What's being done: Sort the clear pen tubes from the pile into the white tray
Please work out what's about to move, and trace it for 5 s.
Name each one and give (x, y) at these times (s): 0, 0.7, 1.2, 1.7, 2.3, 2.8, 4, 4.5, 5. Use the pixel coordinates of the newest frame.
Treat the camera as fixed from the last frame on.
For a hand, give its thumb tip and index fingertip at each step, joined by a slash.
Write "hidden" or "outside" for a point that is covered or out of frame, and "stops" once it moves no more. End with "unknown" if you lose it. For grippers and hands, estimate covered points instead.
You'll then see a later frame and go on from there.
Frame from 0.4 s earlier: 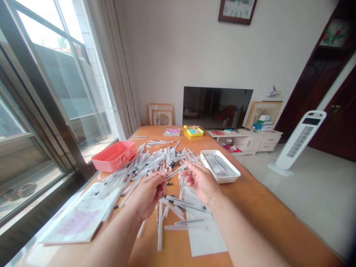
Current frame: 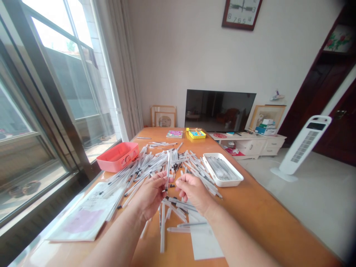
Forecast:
clear pen tube: (168, 169) (171, 168) (186, 174) (210, 163) hidden hidden hidden hidden hidden
left hand: (170, 178)/(169, 175) (175, 179)/(173, 171) (173, 180)/(173, 174) (170, 179)/(171, 171) (169, 178)/(168, 175) (165, 176)/(165, 174) (159, 186)/(163, 182) (157, 180)/(161, 179) (158, 177)/(161, 174)
right hand: (177, 181)/(178, 185) (176, 182)/(177, 186) (185, 174)/(183, 173) (210, 165)/(208, 163) (230, 170)/(227, 171) (227, 167)/(225, 165) (198, 176)/(195, 173) (201, 177)/(199, 177) (196, 180)/(196, 184)

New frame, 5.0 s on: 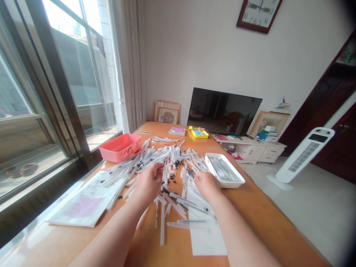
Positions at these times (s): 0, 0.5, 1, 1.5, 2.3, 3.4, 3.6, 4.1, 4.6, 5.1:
clear pen tube: (165, 168) (166, 168) (166, 168) (166, 171) (175, 177) (175, 179) (174, 178) (170, 172) (168, 173) (175, 178)
thin pen refill: hidden (190, 173) (191, 168) (193, 165) (196, 165) (181, 173) hidden hidden hidden hidden
left hand: (161, 171)/(164, 168) (164, 172)/(166, 168) (166, 171)/(167, 169) (169, 170)/(170, 171) (175, 178)/(177, 181) (176, 181)/(178, 183) (176, 181)/(176, 182) (171, 175)/(171, 178) (171, 176)/(170, 178) (176, 182)/(176, 183)
right hand: (198, 178)/(196, 182) (196, 180)/(197, 182) (198, 175)/(199, 179) (200, 168)/(195, 164) (210, 161)/(205, 159) (186, 176)/(179, 167) (186, 178)/(181, 166) (181, 180)/(179, 182) (177, 181)/(175, 182) (193, 170)/(190, 169)

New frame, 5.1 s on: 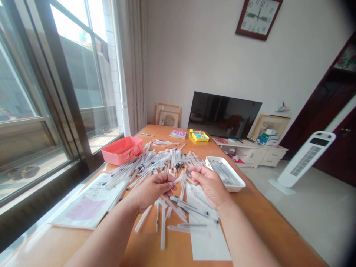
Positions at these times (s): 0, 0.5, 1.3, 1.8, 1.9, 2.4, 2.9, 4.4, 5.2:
clear pen tube: (176, 181) (178, 183) (178, 184) (180, 187) (181, 187) (181, 186) (181, 185) (183, 179) (181, 173)
small pen tip: (189, 171) (186, 175) (185, 177) hidden hidden hidden hidden hidden hidden
left hand: (177, 185)/(177, 186) (178, 186)/(178, 187) (179, 188)/(179, 189) (180, 191)/(181, 191) (181, 191)/(181, 191) (181, 190)/(181, 190) (181, 190)/(181, 191) (178, 183)/(175, 194) (176, 180)/(174, 185)
right hand: (193, 174)/(190, 172) (190, 177)/(188, 175) (188, 178)/(187, 178) (188, 177)/(192, 186) (188, 176)/(193, 188) (188, 176)/(192, 188) (188, 176)/(193, 187) (194, 169)/(197, 181) (198, 167)/(194, 175)

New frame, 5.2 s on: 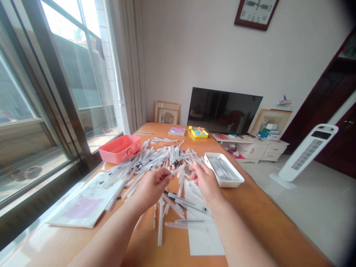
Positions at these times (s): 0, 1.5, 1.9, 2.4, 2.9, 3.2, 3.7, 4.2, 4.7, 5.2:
clear pen tube: (177, 170) (168, 174) (170, 174) (171, 173) (172, 173) (172, 173) (174, 172) (176, 174) (186, 167) hidden
left hand: (173, 177)/(171, 182) (165, 168)/(160, 170) (167, 170)/(162, 171) (167, 167)/(165, 173) (168, 167)/(166, 172) (168, 167)/(165, 172) (169, 167)/(169, 171) (173, 172)/(174, 169) stops
right hand: (195, 163)/(192, 171) (174, 179)/(174, 180) (173, 177)/(175, 177) (175, 174)/(176, 176) (177, 174)/(177, 176) (178, 174)/(177, 176) (179, 175)/(180, 175) (180, 177)/(181, 178) (192, 172)/(191, 174) (229, 167)/(228, 168)

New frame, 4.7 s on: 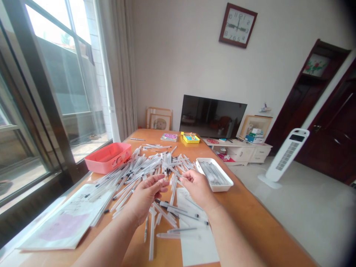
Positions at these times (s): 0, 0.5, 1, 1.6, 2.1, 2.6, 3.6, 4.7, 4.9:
left hand: (166, 180)/(166, 178) (164, 179)/(165, 179) (160, 177)/(161, 179) (153, 174)/(152, 175) (151, 174)/(150, 175) (152, 175)/(152, 177) (153, 174)/(154, 176) (142, 173)/(141, 174) (141, 172)/(140, 174)
right hand: (183, 179)/(183, 181) (219, 172)/(218, 173) (220, 172)/(219, 172) (187, 183)/(185, 184) (175, 188)/(177, 187) (176, 186)/(179, 185) (172, 184)/(172, 188) (183, 179)/(183, 178) (182, 177)/(182, 176)

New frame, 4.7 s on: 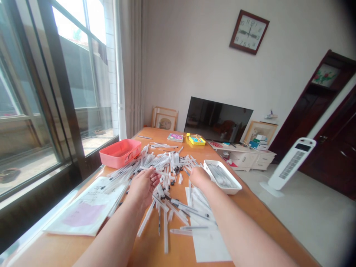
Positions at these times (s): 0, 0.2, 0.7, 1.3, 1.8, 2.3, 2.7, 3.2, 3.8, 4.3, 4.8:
clear pen tube: hidden hidden hidden hidden (164, 174) (166, 174) (169, 175) (171, 177) (173, 178) (169, 173) (171, 174)
thin pen refill: hidden hidden hidden (183, 162) (187, 161) (191, 172) (193, 173) (192, 176) (182, 178) hidden hidden
left hand: (156, 169)/(155, 170) (156, 168)/(154, 170) (156, 168)/(155, 171) (156, 168)/(155, 171) (157, 170)/(156, 170) (160, 171)/(160, 171) (162, 172)/(162, 174) (167, 175)/(166, 175) (171, 178)/(170, 177) (162, 173)/(162, 174) (163, 174)/(163, 174)
right hand: (192, 178)/(192, 178) (191, 177)/(191, 176) (188, 178)/(189, 176) (189, 166)/(189, 168) (195, 166)/(194, 160) (201, 171)/(196, 170) (201, 172)/(198, 171) (195, 173)/(196, 173) (181, 184)/(184, 171) (185, 193)/(183, 195) unknown

